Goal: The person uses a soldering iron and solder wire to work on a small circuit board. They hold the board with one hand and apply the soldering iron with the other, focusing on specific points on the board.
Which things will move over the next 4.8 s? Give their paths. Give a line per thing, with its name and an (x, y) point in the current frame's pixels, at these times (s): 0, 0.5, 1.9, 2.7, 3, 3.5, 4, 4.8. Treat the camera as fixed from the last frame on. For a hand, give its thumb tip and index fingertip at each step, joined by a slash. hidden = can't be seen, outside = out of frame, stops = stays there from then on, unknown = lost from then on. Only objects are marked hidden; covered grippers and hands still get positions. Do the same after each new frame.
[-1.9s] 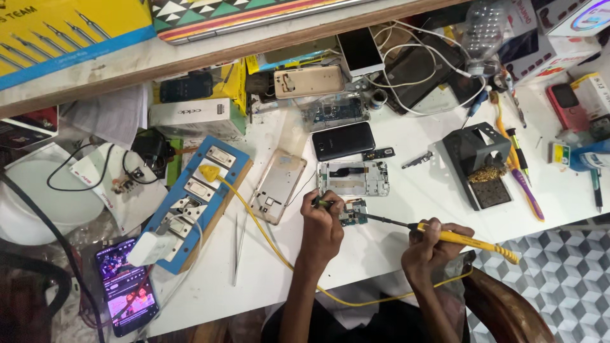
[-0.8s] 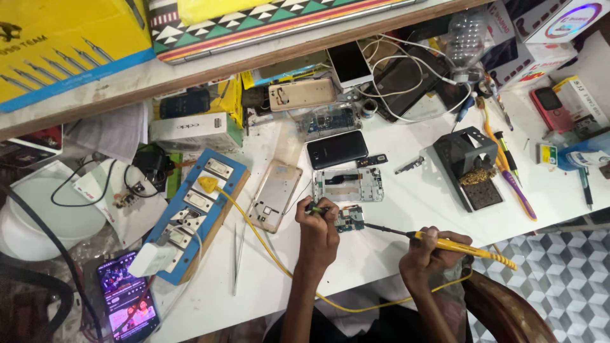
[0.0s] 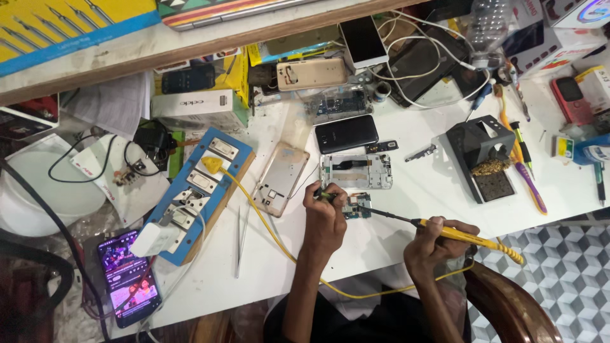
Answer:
yellow soldering iron: (443, 231) (448, 231) (447, 216) (451, 220) (455, 223) (455, 227) (448, 225) (440, 221)
left hand: (339, 196)/(324, 186) (337, 196)/(321, 186) (341, 197)/(342, 204) (343, 196)/(347, 206) (343, 197)/(347, 204) (342, 199)/(344, 208) (339, 198)/(332, 198) (338, 198)/(329, 195)
right hand: (438, 217)/(443, 220) (446, 218)/(453, 216) (452, 204)/(456, 208) (455, 209)/(460, 213) (460, 210)/(465, 214) (459, 219)/(468, 221) (453, 214)/(454, 218) (442, 211)/(444, 213)

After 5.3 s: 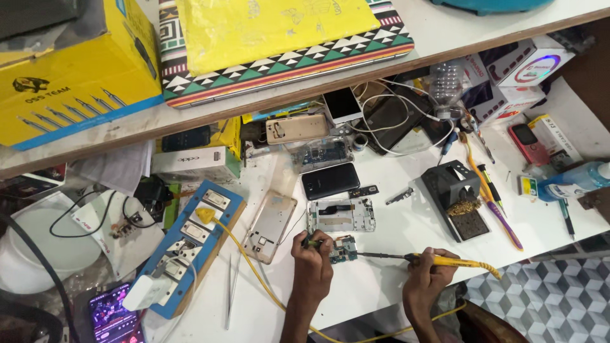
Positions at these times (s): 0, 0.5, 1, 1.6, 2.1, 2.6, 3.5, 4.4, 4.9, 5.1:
left hand: (327, 242)/(318, 240) (328, 240)/(326, 244) (327, 240)/(328, 245) (327, 242)/(329, 249) (327, 242)/(325, 244) (329, 241)/(321, 239) (328, 239)/(323, 241) (329, 241)/(321, 241) (328, 242)/(331, 248) (328, 241)/(330, 247)

